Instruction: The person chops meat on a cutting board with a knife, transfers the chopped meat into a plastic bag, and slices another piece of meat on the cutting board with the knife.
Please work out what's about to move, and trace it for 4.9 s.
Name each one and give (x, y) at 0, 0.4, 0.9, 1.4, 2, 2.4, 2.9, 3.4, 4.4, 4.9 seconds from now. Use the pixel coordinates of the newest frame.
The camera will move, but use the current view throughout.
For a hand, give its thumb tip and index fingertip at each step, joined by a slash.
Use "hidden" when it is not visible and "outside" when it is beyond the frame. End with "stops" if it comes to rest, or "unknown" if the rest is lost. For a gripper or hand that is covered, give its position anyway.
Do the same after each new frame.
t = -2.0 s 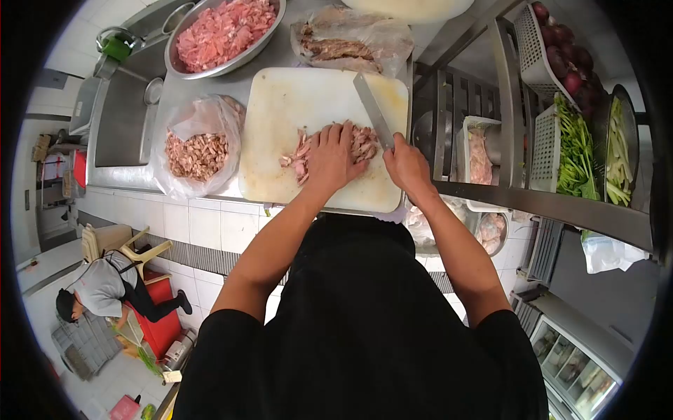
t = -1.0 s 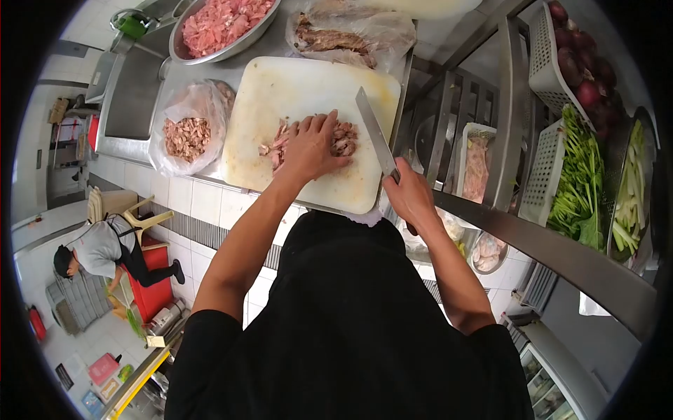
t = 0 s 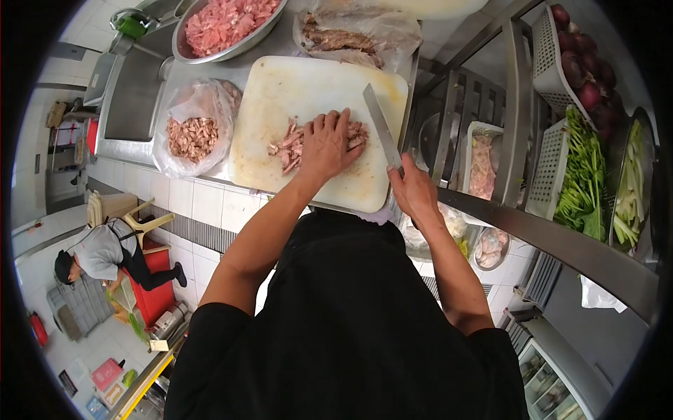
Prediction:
steel cleaver: (383, 129) (371, 148) (380, 141) (347, 97) (341, 94) (353, 125) (353, 130) (354, 138) (355, 104) (391, 153)
left hand: (359, 144)/(346, 106) (354, 148)/(344, 112) (353, 129)/(353, 119) (350, 134)/(352, 124) (344, 130)/(345, 120) (342, 129)/(343, 119) (341, 133)/(340, 121) (335, 133)/(336, 124) (337, 147)/(328, 118) (349, 162)/(336, 119)
right hand: (391, 166)/(401, 162) (390, 174)/(398, 171) (400, 178)/(408, 174) (367, 131)/(373, 128) (363, 129)/(369, 127) (371, 159)/(378, 153) (373, 165)/(379, 162) (375, 176)/(382, 171) (366, 138)/(381, 140) (395, 197)/(403, 174)

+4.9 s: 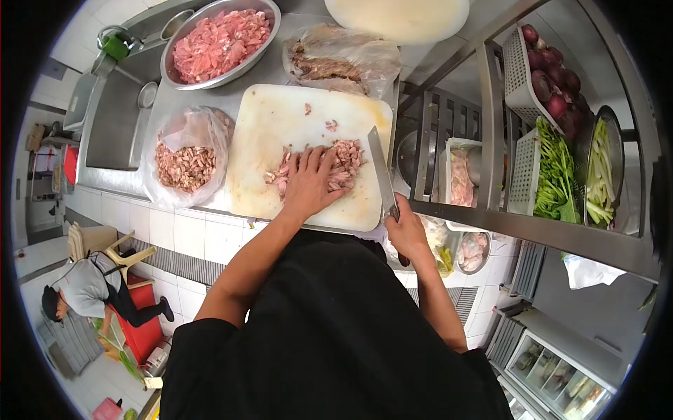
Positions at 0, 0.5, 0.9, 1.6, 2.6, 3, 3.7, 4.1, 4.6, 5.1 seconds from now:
steel cleaver: (383, 174) (383, 175) (385, 171) (387, 165) (386, 164) (378, 161) (341, 164) (334, 144) (319, 131) (318, 136)
left hand: (346, 186)/(332, 146) (342, 175)/(328, 141) (335, 134)/(333, 118) (346, 183)/(338, 142) (322, 164)/(308, 139) (329, 166)/(320, 145) (333, 163)/(327, 153) (330, 161)/(326, 151) (330, 163)/(326, 155) (330, 165)/(326, 157)
right hand: (390, 215)/(394, 193) (391, 213)/(396, 190) (392, 211)/(399, 193) (394, 202)/(398, 191) (394, 201)/(399, 194) (392, 197)/(400, 197) (364, 199)/(372, 196) (359, 176)/(366, 171) (342, 157)/(348, 152) (342, 165)/(348, 161)

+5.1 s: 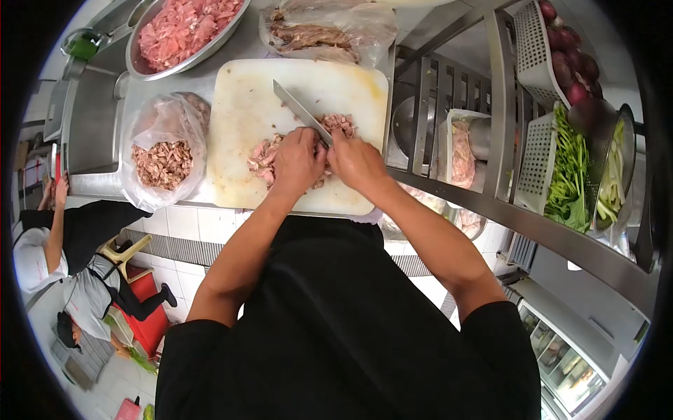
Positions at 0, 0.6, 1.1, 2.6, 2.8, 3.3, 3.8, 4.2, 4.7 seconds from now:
steel cleaver: (304, 114) (300, 114) (304, 124) (321, 147) (300, 119) (308, 139) (303, 138) (326, 146) (289, 124)
left hand: (320, 146)/(315, 137) (316, 148)/(313, 140) (313, 145)/(309, 138) (311, 150)/(308, 143) (310, 147)/(307, 137) (305, 148)/(301, 142) (306, 148)/(301, 143) (294, 150)/(291, 140) (297, 153)/(294, 144)
right hand: (333, 146)/(340, 141) (333, 148)/(340, 143) (336, 157)/(341, 153) (348, 183)/(354, 176) (329, 149)/(336, 142) (338, 170)/(343, 167) (333, 172)/(339, 168) (360, 182)/(366, 177) (322, 153)/(329, 151)

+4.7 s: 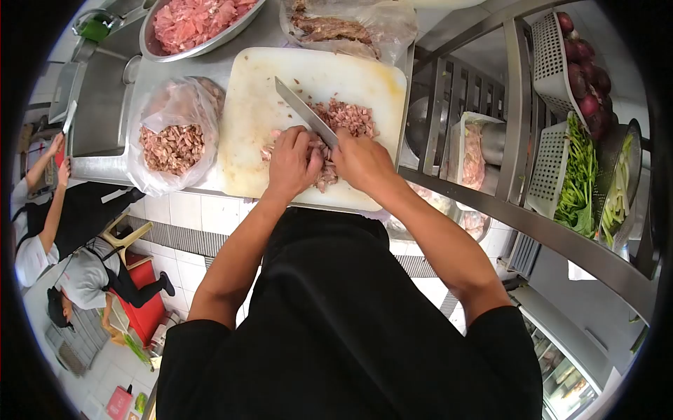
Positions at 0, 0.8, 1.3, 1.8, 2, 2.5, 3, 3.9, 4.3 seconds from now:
steel cleaver: (307, 114) (325, 148) (340, 133) (293, 117) (328, 157) (319, 147) (302, 115) (306, 141) (331, 170)
left hand: (313, 144)/(311, 135) (314, 148)/(310, 140) (314, 155)/(309, 136) (308, 151)/(306, 140) (307, 153)/(304, 142) (305, 154)/(299, 145) (310, 165)/(301, 146) (305, 156)/(302, 144) (303, 159)/(300, 148)
right hand: (340, 145)/(346, 144) (356, 187)/(363, 182) (372, 171)/(379, 166) (328, 146)/(333, 142) (365, 186)/(369, 181) (355, 180)/(361, 174) (334, 149)/(343, 144) (339, 171)/(342, 166) (364, 203)/(371, 198)

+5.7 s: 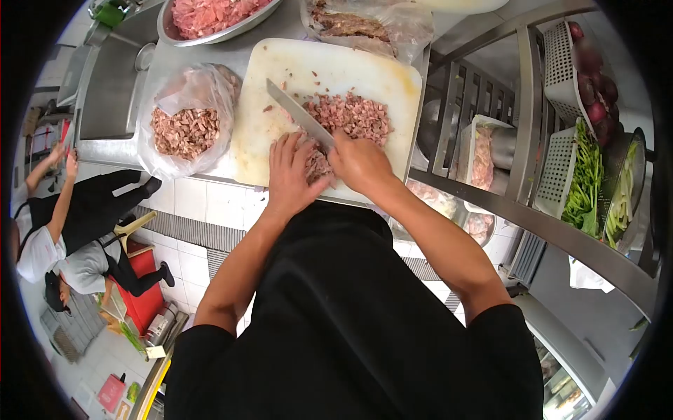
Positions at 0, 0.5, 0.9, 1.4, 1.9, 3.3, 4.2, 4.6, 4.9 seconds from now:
steel cleaver: (301, 115) (339, 167) (324, 148) (322, 154) (312, 138) (295, 147) (281, 140) (322, 177) (297, 160)
left hand: (323, 168)/(315, 145) (311, 156)/(309, 142) (308, 156)/(305, 146) (302, 157)/(301, 147) (298, 162)/(289, 147) (298, 165)/(296, 155) (296, 169)/(295, 159) (294, 172)/(293, 165) (292, 174)/(290, 168)
right hand: (334, 148)/(342, 142) (372, 202)/(378, 197) (362, 181)/(365, 175) (361, 190)/(365, 183) (344, 170)/(352, 164) (332, 174)/(337, 169) (322, 167)/(326, 164) (359, 203)/(363, 197) (343, 185)/(346, 180)

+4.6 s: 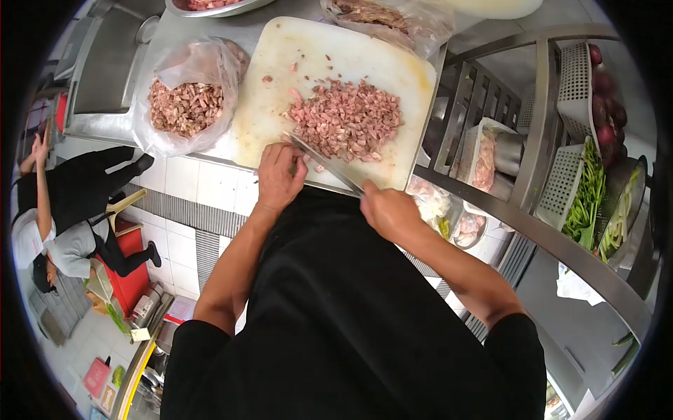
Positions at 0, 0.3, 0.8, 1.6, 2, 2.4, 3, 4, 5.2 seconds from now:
steel cleaver: (328, 165) (305, 145) (300, 146) (428, 130) (432, 150) (431, 145) (438, 150) (320, 179) (334, 152)
left hand: (298, 157)/(298, 150) (297, 160)/(295, 154) (294, 161)/(293, 155) (360, 147)/(370, 141) (366, 163)/(369, 157) (374, 162)/(376, 156) (387, 144)/(394, 139) (251, 124)/(253, 120) (295, 148)/(288, 129)
right hand: (364, 195)/(368, 190) (351, 176)/(355, 171) (345, 176)/(350, 174) (428, 172)/(431, 172) (429, 190)/(428, 192) (429, 184)/(427, 184) (433, 189)/(431, 190) (357, 201)/(359, 192) (363, 189)/(370, 183)

